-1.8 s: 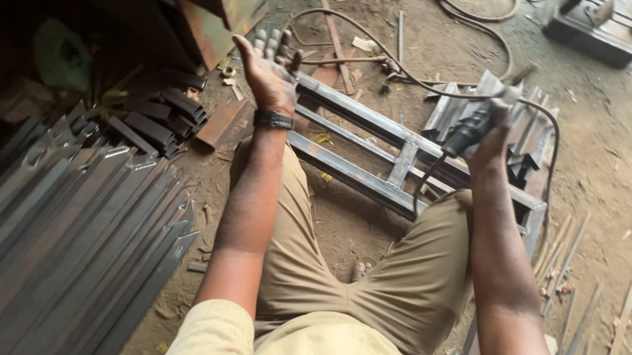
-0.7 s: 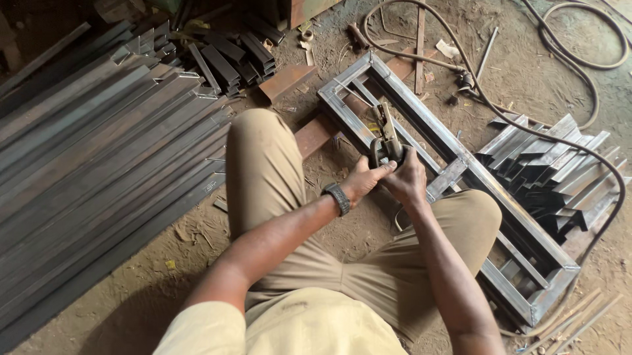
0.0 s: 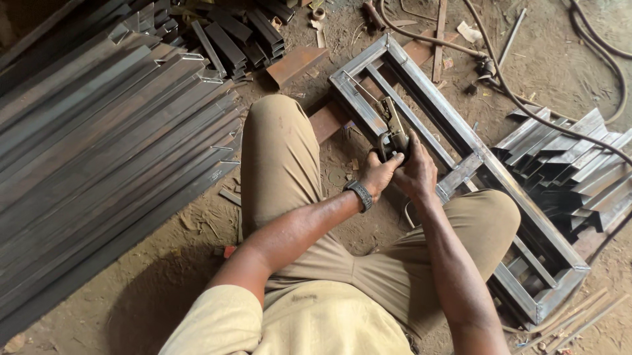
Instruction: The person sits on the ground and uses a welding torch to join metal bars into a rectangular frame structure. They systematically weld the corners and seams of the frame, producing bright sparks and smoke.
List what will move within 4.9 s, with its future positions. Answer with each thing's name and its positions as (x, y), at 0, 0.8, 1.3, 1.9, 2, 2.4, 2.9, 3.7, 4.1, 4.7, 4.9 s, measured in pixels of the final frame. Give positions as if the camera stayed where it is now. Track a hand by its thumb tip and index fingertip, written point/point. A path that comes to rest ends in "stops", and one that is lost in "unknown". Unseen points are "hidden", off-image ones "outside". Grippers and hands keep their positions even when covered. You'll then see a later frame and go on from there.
left hand: (402, 155)/(390, 154) (388, 148)/(383, 153) (388, 150)/(386, 153) (390, 150)/(390, 148) (389, 149)/(390, 148) (388, 150)/(385, 154) (388, 149)/(378, 154) (389, 148)/(392, 156) (387, 147)/(377, 153) (388, 147)/(386, 156) (387, 146)/(377, 152)

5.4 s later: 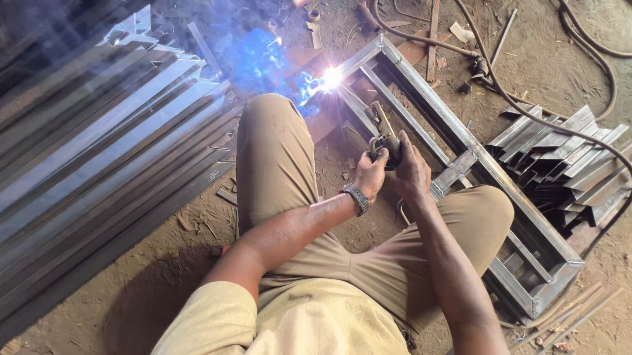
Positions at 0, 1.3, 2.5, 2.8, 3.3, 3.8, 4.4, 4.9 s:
left hand: (385, 149)/(381, 153) (382, 151)/(364, 156) (382, 151)/(375, 158) (381, 152)/(380, 153) (382, 152)/(380, 158) (381, 154)/(380, 155) (382, 153)/(379, 155) (383, 152)/(382, 160)

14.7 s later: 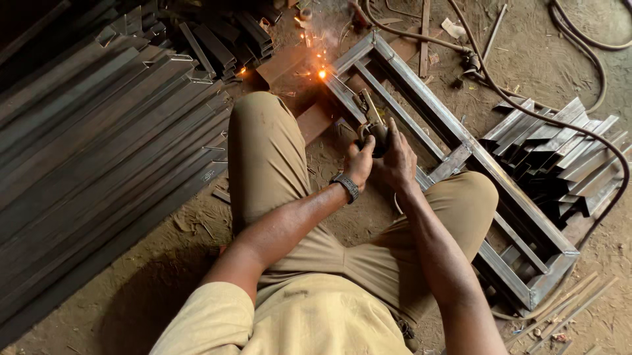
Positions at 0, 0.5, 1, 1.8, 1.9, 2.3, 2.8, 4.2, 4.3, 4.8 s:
welding electrode holder with rod: (372, 125) (369, 125) (379, 120) (389, 117) stops
left hand: (371, 137)/(365, 141) (368, 137)/(363, 141) (379, 139)/(375, 137) (388, 152)/(377, 132) (387, 153)/(376, 132) (388, 153)/(375, 131) (388, 151)/(376, 131) (387, 151)/(379, 135) (387, 151)/(379, 135) (388, 152)/(375, 131)
right hand: (368, 158)/(396, 117) (366, 159)/(392, 118) (375, 148)/(402, 116) (373, 148)/(409, 116) stops

